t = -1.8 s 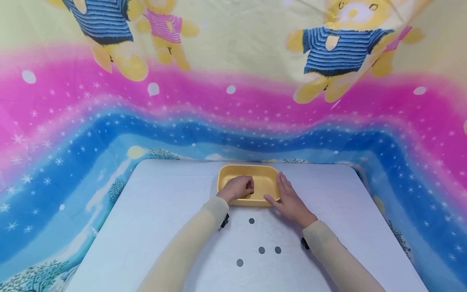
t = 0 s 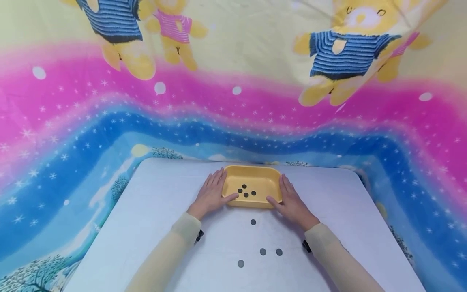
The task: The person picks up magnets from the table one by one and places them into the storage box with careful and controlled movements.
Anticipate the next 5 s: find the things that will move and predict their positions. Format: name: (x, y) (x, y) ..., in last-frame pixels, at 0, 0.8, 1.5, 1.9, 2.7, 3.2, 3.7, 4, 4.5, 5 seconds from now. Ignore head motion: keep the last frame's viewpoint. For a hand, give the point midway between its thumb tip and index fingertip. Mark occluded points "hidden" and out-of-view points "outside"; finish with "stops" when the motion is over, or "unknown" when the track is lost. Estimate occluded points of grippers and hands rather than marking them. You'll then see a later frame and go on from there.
dark round magnet: (279, 252) (279, 252) (279, 252) (279, 252) (279, 252) (279, 252) (279, 251) (279, 252) (276, 253) (269, 229)
right hand: (277, 187) (277, 187) (280, 195) (281, 214) (282, 252) (283, 254) (283, 255) (283, 255) (279, 254) (272, 232)

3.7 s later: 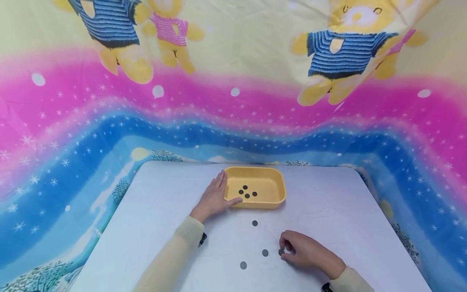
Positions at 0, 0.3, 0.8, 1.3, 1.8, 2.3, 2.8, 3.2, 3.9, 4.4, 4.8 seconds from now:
dark round magnet: (281, 252) (281, 253) (278, 254) (270, 230) (267, 201) (260, 189) (255, 186) stops
right hand: (285, 256) (284, 256) (280, 255) (273, 233) (271, 205) (263, 192) (258, 187) stops

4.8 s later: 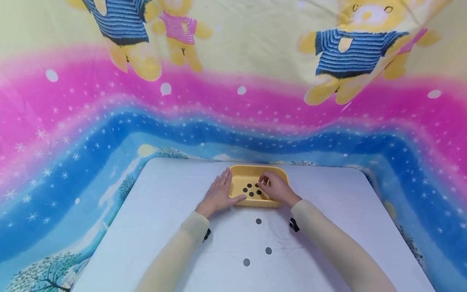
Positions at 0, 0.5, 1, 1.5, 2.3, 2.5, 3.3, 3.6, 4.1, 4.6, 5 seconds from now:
dark round magnet: (269, 251) (269, 251) (269, 251) (269, 251) (269, 251) (269, 251) (268, 253) (267, 254) (266, 250) (265, 230) (264, 215)
right hand: (261, 185) (267, 193) (267, 216) (270, 238) (271, 254) (272, 256) (271, 255) (271, 256) (269, 253) (269, 233) (268, 217)

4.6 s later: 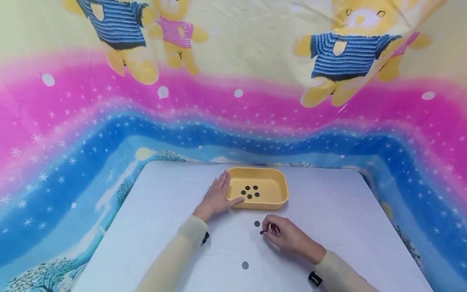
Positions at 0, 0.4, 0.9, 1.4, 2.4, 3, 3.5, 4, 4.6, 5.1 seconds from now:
dark round magnet: (263, 232) (262, 217) (263, 196) (262, 188) stops
right hand: (267, 234) (266, 219) (267, 198) (266, 189) (266, 190) (265, 191) (264, 185) (266, 187) (269, 202) (264, 218)

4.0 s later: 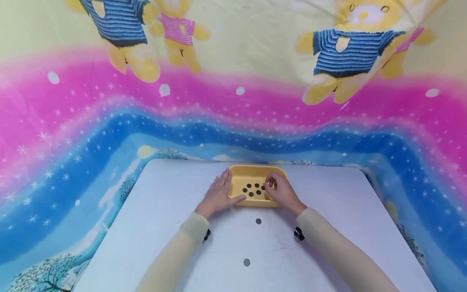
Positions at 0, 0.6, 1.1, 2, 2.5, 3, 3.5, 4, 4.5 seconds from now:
right hand: (268, 185) (271, 199) (266, 216) (260, 223) (261, 224) (261, 225) (261, 225) (260, 227) (262, 218)

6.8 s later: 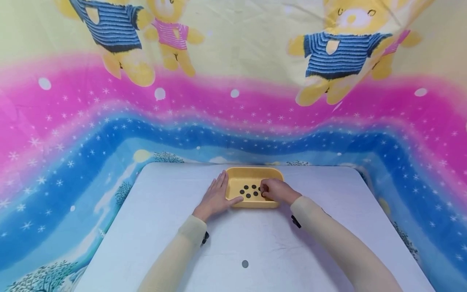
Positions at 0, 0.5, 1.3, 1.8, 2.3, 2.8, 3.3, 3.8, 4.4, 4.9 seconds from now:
right hand: (265, 194) (266, 195) (266, 194) (264, 192) (263, 194) (263, 202) (257, 224) (250, 246) (247, 259) (248, 262)

